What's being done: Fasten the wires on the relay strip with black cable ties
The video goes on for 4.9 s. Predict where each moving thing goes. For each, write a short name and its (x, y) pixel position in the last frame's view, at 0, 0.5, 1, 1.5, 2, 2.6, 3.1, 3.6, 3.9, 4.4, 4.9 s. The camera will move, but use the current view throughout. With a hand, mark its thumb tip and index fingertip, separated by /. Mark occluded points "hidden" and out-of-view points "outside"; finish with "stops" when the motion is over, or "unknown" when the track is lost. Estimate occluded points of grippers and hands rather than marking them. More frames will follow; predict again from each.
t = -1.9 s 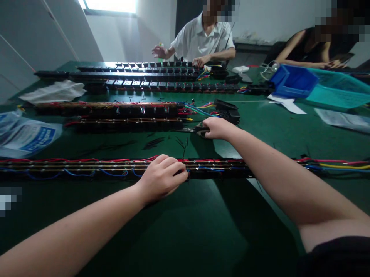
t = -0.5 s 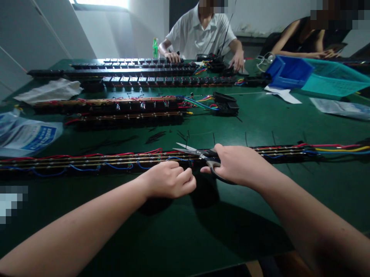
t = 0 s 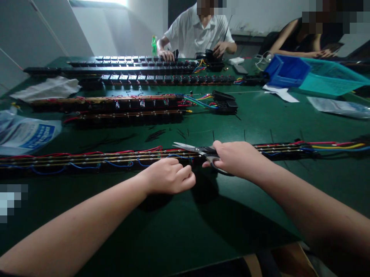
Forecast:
scissors with gray-black handles: (202, 152) (214, 159) (229, 169) (230, 169) (230, 173) (252, 149) (247, 152) (247, 151) (251, 151) (277, 175) (300, 169)

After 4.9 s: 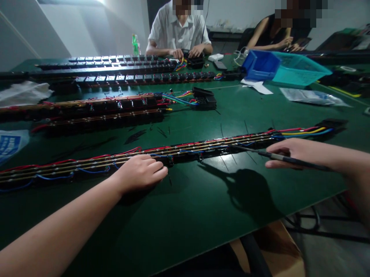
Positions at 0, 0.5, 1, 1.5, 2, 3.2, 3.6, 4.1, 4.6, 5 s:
scissors with gray-black handles: (267, 155) (247, 174) (204, 181) (190, 186) stops
black cable tie: hidden hidden hidden hidden hidden (105, 135) (192, 141) (195, 143) (194, 144) (196, 139)
left hand: (163, 170)/(162, 171) (161, 163)/(165, 159) (141, 169)/(147, 163) (106, 160)/(105, 158) (107, 145)/(103, 141) (111, 139)/(111, 140) (182, 139)/(179, 142) (188, 145)/(189, 148) (189, 147)/(188, 150) (190, 149)/(189, 153)
right hand: (257, 162)/(278, 160) (254, 183)/(259, 181) (222, 188)/(219, 180) (201, 183)/(202, 180) (202, 174)/(207, 179) (205, 163)/(209, 171) (199, 140)/(198, 147) (189, 140)/(184, 140) (192, 142)/(186, 142) (196, 128)/(196, 132)

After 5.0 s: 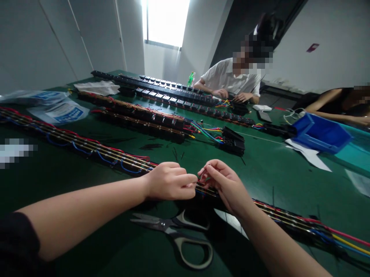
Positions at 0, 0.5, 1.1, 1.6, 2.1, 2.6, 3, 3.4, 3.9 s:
black cable tie: (200, 176) (204, 176) (203, 180) (203, 179) (202, 182) (204, 185) stops
left hand: (190, 183)/(187, 187) (191, 187)/(193, 179) (190, 186)/(191, 181) (197, 196)/(198, 199) (199, 196)/(198, 198) (203, 190)/(201, 191) stops
right hand: (205, 164)/(204, 169) (213, 163)/(214, 166) (205, 178)/(205, 180) (199, 177)/(198, 170) (198, 179)/(197, 175) (202, 185)/(204, 184) (204, 187)/(203, 184) (205, 187)/(206, 184) (205, 188)/(206, 185)

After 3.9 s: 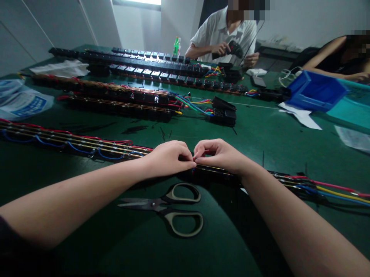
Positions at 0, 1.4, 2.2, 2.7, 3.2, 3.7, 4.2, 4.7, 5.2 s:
scissors with gray-black handles: (161, 205) (161, 205) (161, 205) (161, 205) (161, 205) (161, 205) (161, 205) (161, 204) (185, 228)
left hand: (194, 164)/(190, 167) (193, 161)/(190, 164) (192, 161)/(189, 163) (189, 162)/(190, 162) (193, 158)/(191, 161) (192, 157)/(191, 159) (190, 153)/(189, 155) stops
right hand: (194, 162)/(197, 159) (193, 161)/(197, 159) (194, 153)/(195, 154) (193, 162)/(194, 157) (192, 164)/(193, 163) (192, 166)/(192, 166) (195, 163)/(196, 164) (191, 213)/(183, 206) (221, 222)/(207, 223)

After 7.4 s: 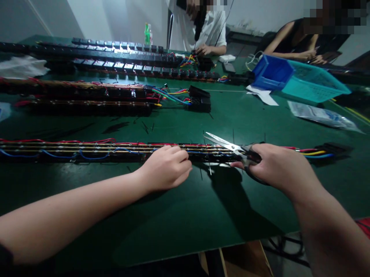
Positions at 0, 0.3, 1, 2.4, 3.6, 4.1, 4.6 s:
scissors with gray-black handles: (240, 152) (238, 157) (229, 153) (265, 161) (300, 159) (308, 162) (299, 157)
left hand: (192, 166)/(185, 166) (206, 137)/(202, 132) (211, 137)/(207, 131) (241, 136)/(235, 131) (255, 132)/(248, 126) unknown
right hand: (233, 160)/(252, 158) (234, 166)/(250, 163) (224, 163)/(240, 159) (258, 168)/(272, 168) (305, 170)/(310, 166) (311, 172)/(317, 169) (287, 165)/(298, 164)

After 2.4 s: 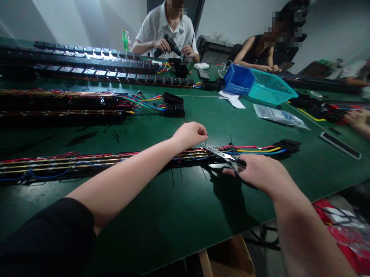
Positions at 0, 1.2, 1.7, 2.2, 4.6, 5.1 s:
scissors with gray-black handles: (230, 160) (258, 155) (263, 158) (256, 154) (278, 177) (274, 182)
left hand: (209, 138)/(205, 134) (222, 133)/(217, 128) unknown
right hand: (225, 167)/(238, 166) (264, 165)/(268, 160) (268, 166)/(273, 162) (249, 161)/(259, 159) (268, 185)/(269, 184) (272, 192)/(288, 195)

